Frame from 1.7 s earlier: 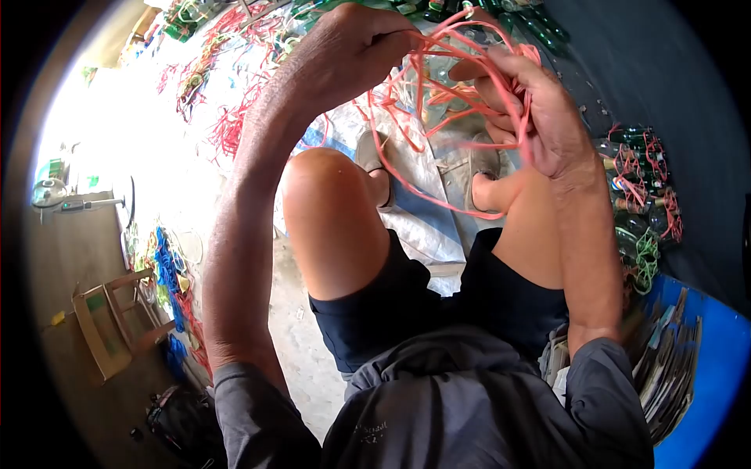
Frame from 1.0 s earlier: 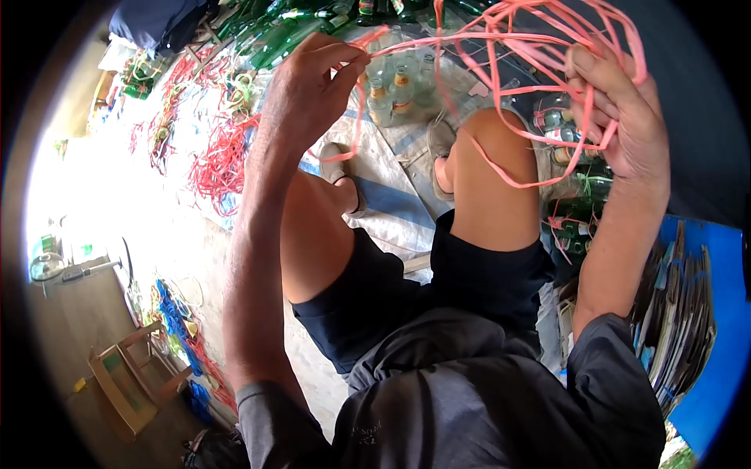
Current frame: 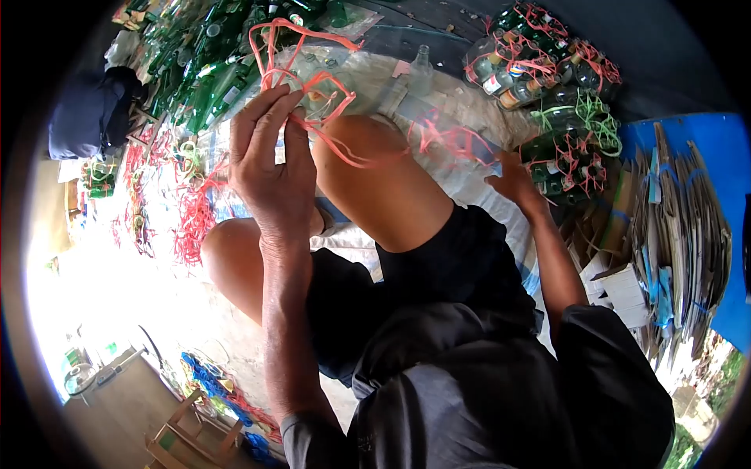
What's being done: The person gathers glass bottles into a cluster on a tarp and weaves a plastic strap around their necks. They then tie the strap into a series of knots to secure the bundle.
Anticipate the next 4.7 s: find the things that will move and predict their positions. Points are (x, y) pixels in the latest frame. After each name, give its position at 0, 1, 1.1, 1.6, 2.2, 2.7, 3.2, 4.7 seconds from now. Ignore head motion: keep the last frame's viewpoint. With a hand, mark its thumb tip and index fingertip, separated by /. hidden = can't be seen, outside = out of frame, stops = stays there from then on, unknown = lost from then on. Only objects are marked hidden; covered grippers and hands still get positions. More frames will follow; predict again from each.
knotted pink plastic strap: (303, 80) (423, 109) (420, 112) (412, 119) (427, 123) (427, 128) (431, 130) (455, 125)
left hand: (294, 116)/(299, 91) (389, 172)/(410, 142) (377, 167)/(391, 133) (400, 150)/(383, 124) (412, 150)/(406, 140) (406, 154)/(402, 144) (396, 155)/(394, 145) (410, 152)/(412, 137)
right hand: (487, 177)/(496, 153) (434, 129)/(431, 128) (435, 128)/(431, 128) (433, 127)/(428, 130) (436, 137)/(437, 136) (448, 134)/(454, 125) (481, 107)/(472, 91) (487, 98)/(476, 100)

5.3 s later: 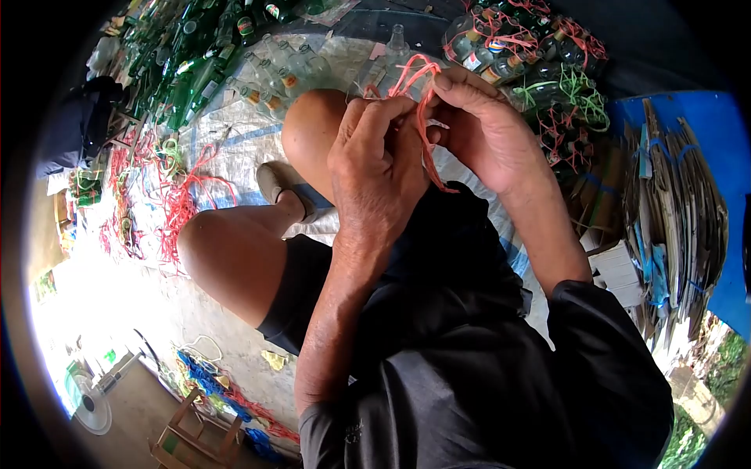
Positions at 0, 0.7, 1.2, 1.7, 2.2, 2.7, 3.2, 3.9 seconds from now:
knotted pink plastic strap: (422, 96) (423, 106) (425, 104) (431, 110) (448, 110) (446, 119) (452, 131) (455, 142)
left hand: (408, 124)/(411, 103) (407, 135)/(409, 119) (414, 142)/(424, 119) (392, 118)/(389, 90) (430, 114)/(429, 102) (438, 130)/(432, 114) (450, 145)/(440, 140) (438, 152)/(440, 140)
right hand: (446, 79)/(432, 84) (477, 66)/(462, 68) (477, 80)/(466, 84) (474, 79)/(461, 81) (475, 91)/(472, 90) (477, 125)/(483, 125) (475, 154)/(471, 145) (457, 156)/(437, 150)

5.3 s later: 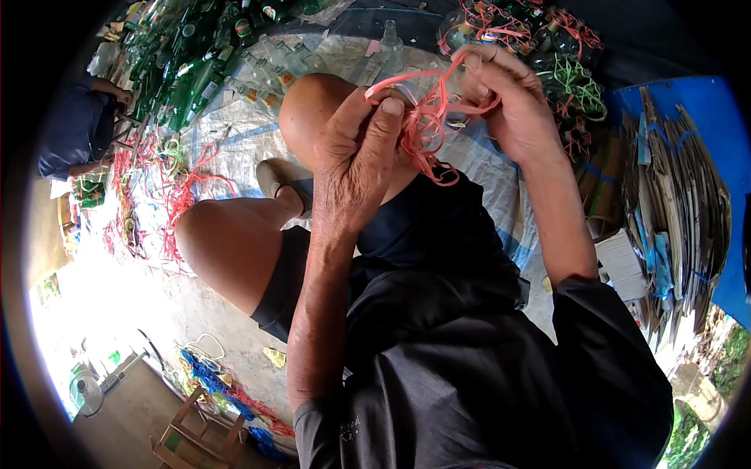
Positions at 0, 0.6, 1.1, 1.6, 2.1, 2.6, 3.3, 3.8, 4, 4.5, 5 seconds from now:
knotted pink plastic strap: (427, 115) (436, 115) (433, 111) (407, 99) (412, 100) (433, 89) (447, 79) (435, 68) (432, 69) (434, 81) (441, 87)
left hand: (395, 101)/(411, 103) (410, 109)/(418, 99) (418, 126)/(414, 109) (398, 103)/(404, 93) (394, 116)/(398, 103) (413, 123)/(416, 108) (417, 115)/(428, 112) (440, 108)/(430, 96) (436, 93)/(415, 82) (428, 99)/(427, 97) (436, 109)/(429, 102)
right hand: (475, 61)/(459, 58) (477, 60)/(469, 63) (480, 46)/(471, 37) (446, 105)/(450, 86) (436, 89)/(436, 92) (461, 70)/(457, 69) (474, 59)/(465, 58) (466, 72)/(462, 66) (462, 77)/(459, 70) (467, 78)/(471, 72) (471, 80)/(476, 65)

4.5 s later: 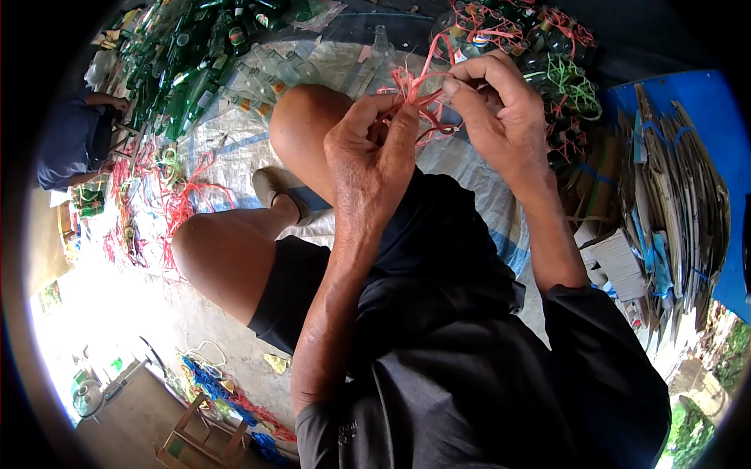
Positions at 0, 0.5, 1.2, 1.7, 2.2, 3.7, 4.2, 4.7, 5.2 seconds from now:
knotted pink plastic strap: (417, 89) (424, 95) (422, 97) (419, 103) (419, 112) (404, 108) (417, 120) (421, 130) (384, 132)
left hand: (411, 108)/(411, 106) (419, 118)/(413, 111) (417, 113)/(408, 96) (408, 116)/(404, 106) (403, 118)/(398, 108) (413, 130)/(411, 114) (404, 130)/(395, 118) (402, 130)/(403, 130) (352, 141)/(360, 140)
right hand: (450, 85)/(453, 78) (454, 87)/(458, 71) (447, 96)/(447, 83) (442, 98)/(440, 88) (440, 101)/(438, 89) (432, 113)/(427, 104) (447, 95)/(431, 79) (462, 70)/(437, 47) (456, 67)/(446, 46)

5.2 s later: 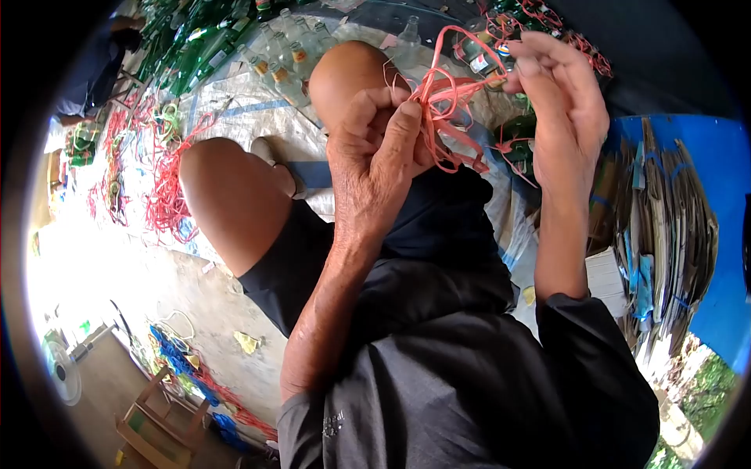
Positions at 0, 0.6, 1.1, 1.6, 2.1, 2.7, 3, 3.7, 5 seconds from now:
knotted pink plastic strap: (444, 100) (383, 97) (360, 108) (347, 86) (327, 86) (320, 99) (323, 100) (326, 112) (339, 115)
left hand: (410, 101)/(415, 104) (356, 108)/(371, 109) (315, 113)/(328, 108) (271, 98)/(287, 93) (275, 102)/(275, 102) (308, 120)/(308, 99) (313, 124)/(317, 106) (308, 125)/(322, 124) (272, 124)/(287, 124)
right hand: (524, 60)/(518, 41) (433, 113)/(431, 105) (475, 95)/(460, 99) (525, 81)/(502, 82) (505, 82)/(501, 65) (353, 133)/(356, 102) (364, 121)/(353, 107) (347, 135)/(352, 118) (371, 121)/(365, 111)

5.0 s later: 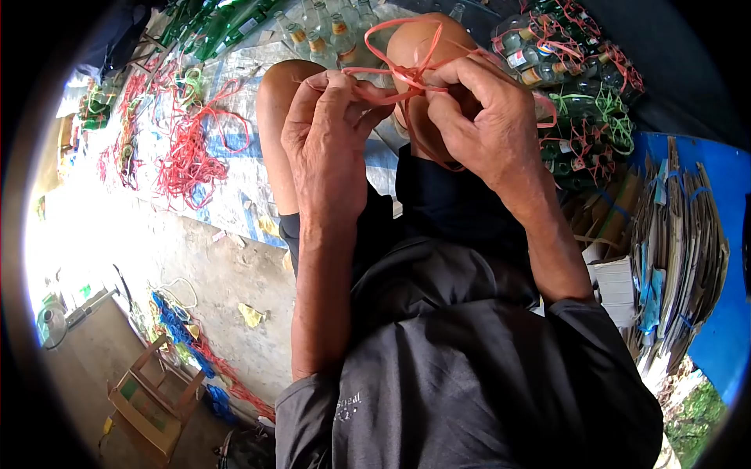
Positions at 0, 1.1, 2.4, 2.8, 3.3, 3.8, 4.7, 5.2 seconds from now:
knotted pink plastic strap: (411, 80) (422, 84) (431, 86) (433, 83) (436, 82) (439, 83) (445, 80) (449, 78)
left hand: (335, 77)/(352, 79) (410, 118)/(405, 94) (375, 106)/(399, 96) (363, 97)/(385, 96) (321, 85)/(338, 96) (333, 75)/(345, 92) (313, 72)/(323, 73) (398, 107)/(383, 73)
right hand: (440, 93)/(438, 81) (449, 96)/(447, 85) (461, 94)/(460, 83) (464, 92)/(461, 83) (468, 90)/(464, 76) (470, 92)/(467, 81) (479, 94)/(479, 86) (476, 91)/(474, 82)

